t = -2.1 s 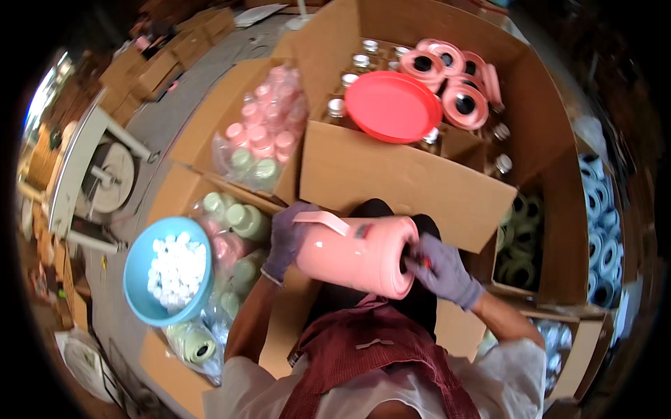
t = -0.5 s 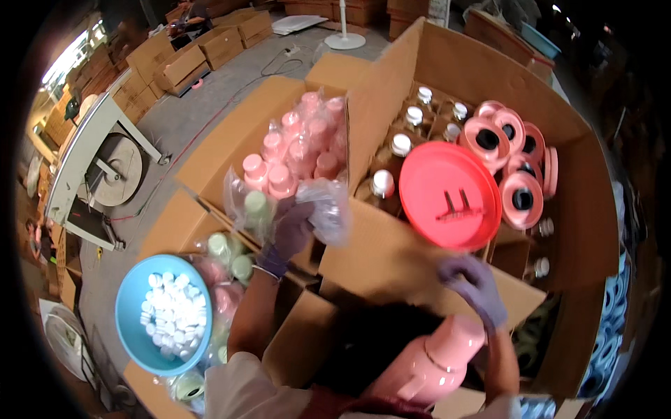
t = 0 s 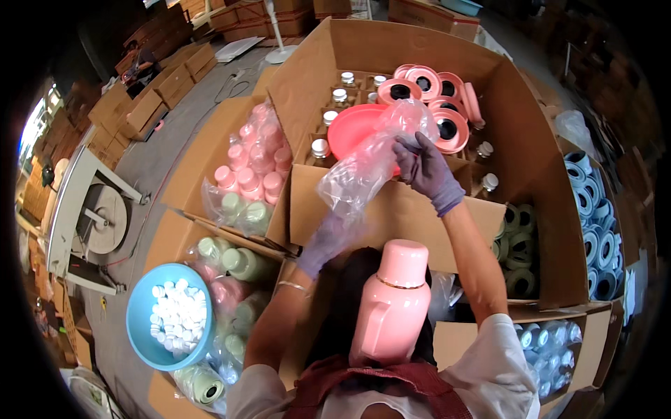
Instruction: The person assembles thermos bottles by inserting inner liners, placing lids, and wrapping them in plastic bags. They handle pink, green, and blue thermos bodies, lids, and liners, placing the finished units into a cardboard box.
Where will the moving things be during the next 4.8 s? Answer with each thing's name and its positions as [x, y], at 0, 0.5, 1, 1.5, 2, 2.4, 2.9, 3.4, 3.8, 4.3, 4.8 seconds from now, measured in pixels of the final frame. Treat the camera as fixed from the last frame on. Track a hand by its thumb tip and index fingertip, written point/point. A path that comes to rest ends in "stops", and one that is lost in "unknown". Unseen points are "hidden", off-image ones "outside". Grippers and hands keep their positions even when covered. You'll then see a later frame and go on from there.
pink thermos with cup lid: [391, 309] [391, 309] [391, 312] [271, 320] [259, 273] stops
clear plastic bag: [369, 166] [401, 217] [384, 318] [263, 327] [255, 273] stops
green cup lid: [233, 259] [233, 259] [233, 259] [233, 259] [233, 259] [243, 257] [288, 254] [381, 121] [376, 117] stops
green thermos body: [250, 266] [250, 266] [250, 266] [250, 266] [250, 266] [250, 266] [250, 266] [240, 261] [308, 236] [398, 313] [398, 313]
silver glass liner: [484, 188] [484, 188] [484, 188] [484, 188] [484, 188] [484, 188] [484, 188] [484, 188] [483, 184] [500, 176] [395, 233]
left hand: [359, 211]/[358, 190] [372, 238]/[367, 222] [342, 352]/[347, 345] [251, 337]/[260, 327] [274, 293]/[270, 293] [243, 258]/[230, 246] [256, 253]/[257, 239] [238, 262]/[228, 248] [248, 298]/[237, 279] [362, 234]/[371, 226] [389, 199]/[391, 171]
right hand: [417, 135]/[397, 139] [432, 229]/[433, 216] [406, 351]/[406, 343] [341, 311]/[331, 301] [314, 279]/[304, 267] [347, 271]/[344, 257] [297, 279]/[296, 259] [407, 172]/[413, 154] [474, 184]/[488, 169] [501, 180]/[514, 151] [440, 294]/[446, 259]

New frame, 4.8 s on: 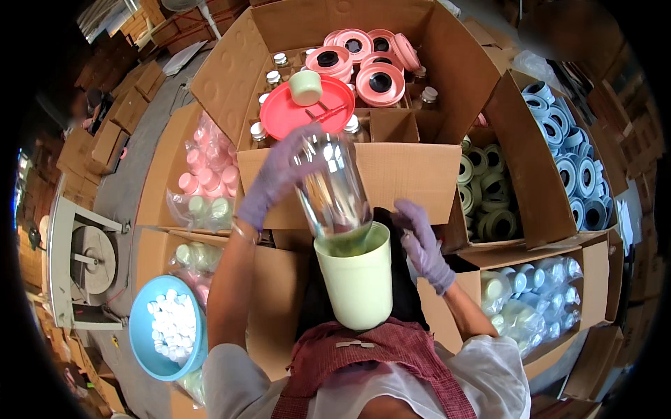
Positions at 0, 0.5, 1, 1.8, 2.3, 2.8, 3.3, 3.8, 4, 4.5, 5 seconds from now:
green thermos body: [355, 278] [320, 290] [345, 247] [346, 228] [362, 279] [359, 280] [351, 282] stops
silver glass liner: [333, 194] [366, 293] [370, 232] [418, 256] [362, 261] [354, 259] [358, 249] [358, 249] [358, 249] [358, 249] hidden
green round thermos base: hidden hidden hidden hidden [468, 222] [487, 194] [381, 173] [373, 160] [363, 155] [377, 162] [391, 199]
left hand: [315, 161]/[316, 134] [293, 310]/[280, 282] [347, 266]/[343, 235] [306, 226]/[306, 215] [372, 253]/[349, 245] [351, 247]/[350, 231] [377, 189]/[371, 171] [383, 209]/[377, 159] [357, 179]/[354, 148] [374, 186]/[359, 147] [366, 242]/[385, 189]
right hand: [397, 247]/[397, 210] [364, 328]/[355, 262] [354, 274]/[363, 187] [387, 276]/[418, 214] [463, 204]/[470, 204] [494, 207]/[491, 209] [393, 203]/[402, 161] [365, 202]/[371, 155] [375, 184]/[376, 155] [367, 161]/[369, 137] [387, 227]/[372, 204]

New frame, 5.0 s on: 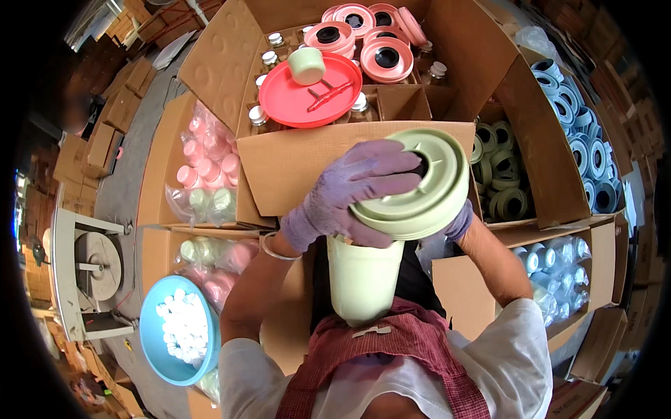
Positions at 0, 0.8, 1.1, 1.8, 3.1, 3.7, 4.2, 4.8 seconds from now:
green cup lid: [306, 65] [306, 65] [306, 65] [306, 65] [306, 65] [307, 65] [330, 196] [338, 205]
green thermos body: [364, 274] [361, 280] [393, 286] [414, 262] [402, 236] [254, 199] [251, 186] [258, 171]
green round thermos base: [413, 183] [366, 235] [438, 260] [468, 266] [456, 231] [214, 147] [208, 175] [205, 142]
left hand: [390, 232]/[410, 173] [345, 244]/[354, 215] [364, 260]/[361, 242] [396, 264]/[401, 257] [366, 229]/[370, 214] [238, 237]/[252, 212] [263, 221]/[271, 206] [269, 219]/[277, 200]
right hand: [408, 212]/[390, 188] [384, 214]/[360, 213] [438, 270]/[432, 243] [456, 235]/[440, 233] [446, 196]/[437, 182] [318, 84]/[311, 52] [346, 196]/[329, 147] [355, 227]/[353, 188]

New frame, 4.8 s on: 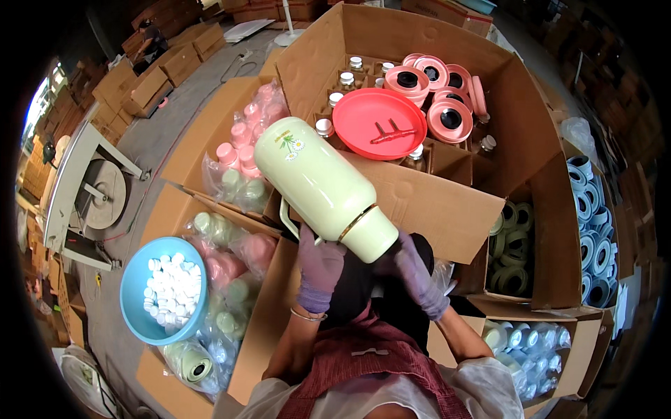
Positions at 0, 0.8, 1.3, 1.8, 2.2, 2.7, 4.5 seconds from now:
red two-pronged tool: [392, 135] [401, 223] [431, 247] [466, 275] [443, 272] [441, 293] [385, 128]
green cup lid: [370, 235] [314, 238] [272, 239] [288, 218] [302, 201] [319, 179] [399, 221]
green thermos body: [315, 179] [322, 257] [353, 246] [361, 234] [350, 234] [364, 249] [376, 264]
green round thermos base: [275, 132] [358, 242] [414, 250] [407, 244] [391, 239] [394, 299] hidden
left hand: [308, 224]/[320, 211] [307, 246]/[311, 232] [324, 231]/[327, 226] [326, 175]/[339, 183] [315, 180]/[329, 189] [349, 205]/[352, 204] [304, 125]/[318, 110]
right hand: [384, 258]/[394, 225] [398, 223]/[389, 212] [420, 240]/[415, 252] [456, 266]/[457, 260] [438, 266]/[433, 260] [439, 291]/[444, 281] [344, 135]/[338, 151]

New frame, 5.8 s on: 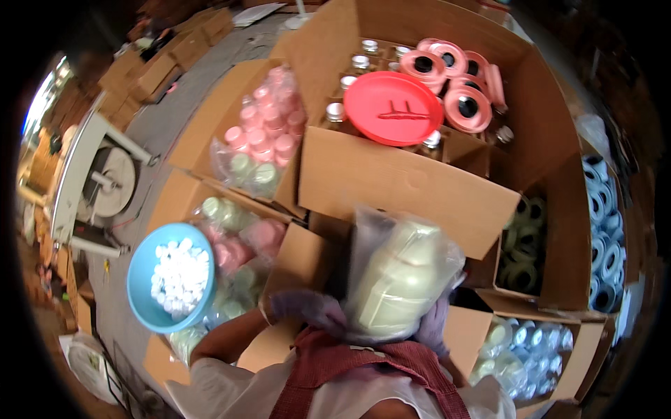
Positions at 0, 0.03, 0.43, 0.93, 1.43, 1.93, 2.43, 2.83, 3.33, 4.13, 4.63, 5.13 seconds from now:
green cup lid: [416, 239] [411, 239] [324, 223] [182, 146] [216, 158] stops
green thermos body: [395, 290] [390, 290] [337, 280] [200, 152] [218, 167] stops
clear plastic bag: [402, 274] [396, 275] [335, 273] [192, 151] [210, 162] stops
pink thermos body: [284, 156] [284, 156] [284, 156] [284, 156] [284, 156] [287, 149] [324, 175] [399, 218] [366, 276] [391, 279] [391, 279] [346, 284]
pink cup lid: [284, 145] [284, 145] [284, 145] [284, 145] [284, 145] [284, 135] [371, 225] [414, 281] [404, 115] [410, 113] stops
silver glass liner: [502, 136] [502, 136] [502, 136] [502, 136] [502, 136] [502, 136] [502, 136] [502, 136] [502, 136] [549, 125] [450, 157] [424, 211]
left hand: [342, 328]/[341, 327] [339, 333]/[337, 332] [312, 281]/[317, 269] [207, 171]/[200, 169] [265, 147]/[265, 147] [293, 160]/[286, 165] [335, 238]/[330, 223] [384, 274]/[387, 259] [322, 242]/[332, 235] [423, 160]/[432, 157] [434, 168]/[415, 91] [314, 247]/[312, 221]
right hand: [423, 307]/[430, 294] [416, 317]/[422, 304] [402, 327]/[399, 320] [330, 236]/[321, 223] [333, 222]/[328, 209] [350, 219]/[346, 209] [364, 254]/[392, 208] [426, 305]/[413, 295] [407, 119]/[411, 93] [571, 137]/[583, 125] [503, 191]/[485, 185] [396, 338]/[408, 314]

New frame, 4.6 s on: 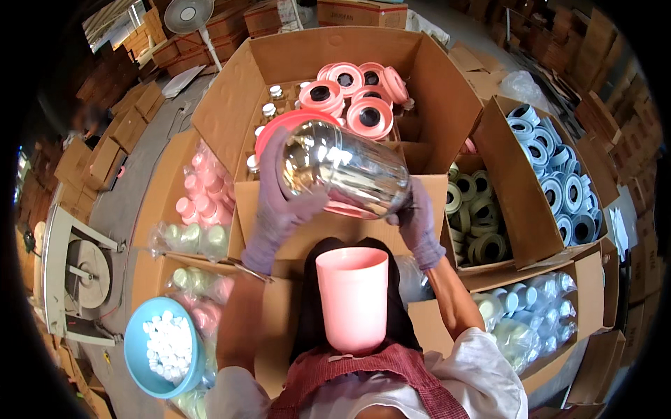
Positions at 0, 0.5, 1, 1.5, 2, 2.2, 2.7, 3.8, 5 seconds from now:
pink thermos body: [353, 299] [312, 314] [313, 282] [336, 244] [352, 250] [349, 262] [337, 304] [350, 298] [340, 303]
silver glass liner: [344, 171] [340, 225] [337, 270] [381, 216] [418, 242] [405, 271] hidden [350, 267] hidden
pink round thermos base: [369, 117] [369, 117] [369, 117] [369, 117] [369, 117] [369, 117] [369, 117] [382, 190] [350, 269]
left hand: [323, 186]/[283, 130] [269, 288]/[262, 266] [316, 288]/[307, 264] [331, 268]/[327, 251] [334, 255]/[333, 244] [342, 259]/[342, 250] [346, 268]/[340, 263] [383, 224]/[389, 185] [345, 293]/[345, 261]
right hand: [412, 180]/[396, 182] [372, 347]/[374, 322] [327, 300]/[319, 247] [354, 233]/[369, 186] [399, 249]/[415, 204] [388, 275]/[401, 234] [379, 182]/[381, 162] [373, 203]/[361, 184] [354, 242]/[336, 251]

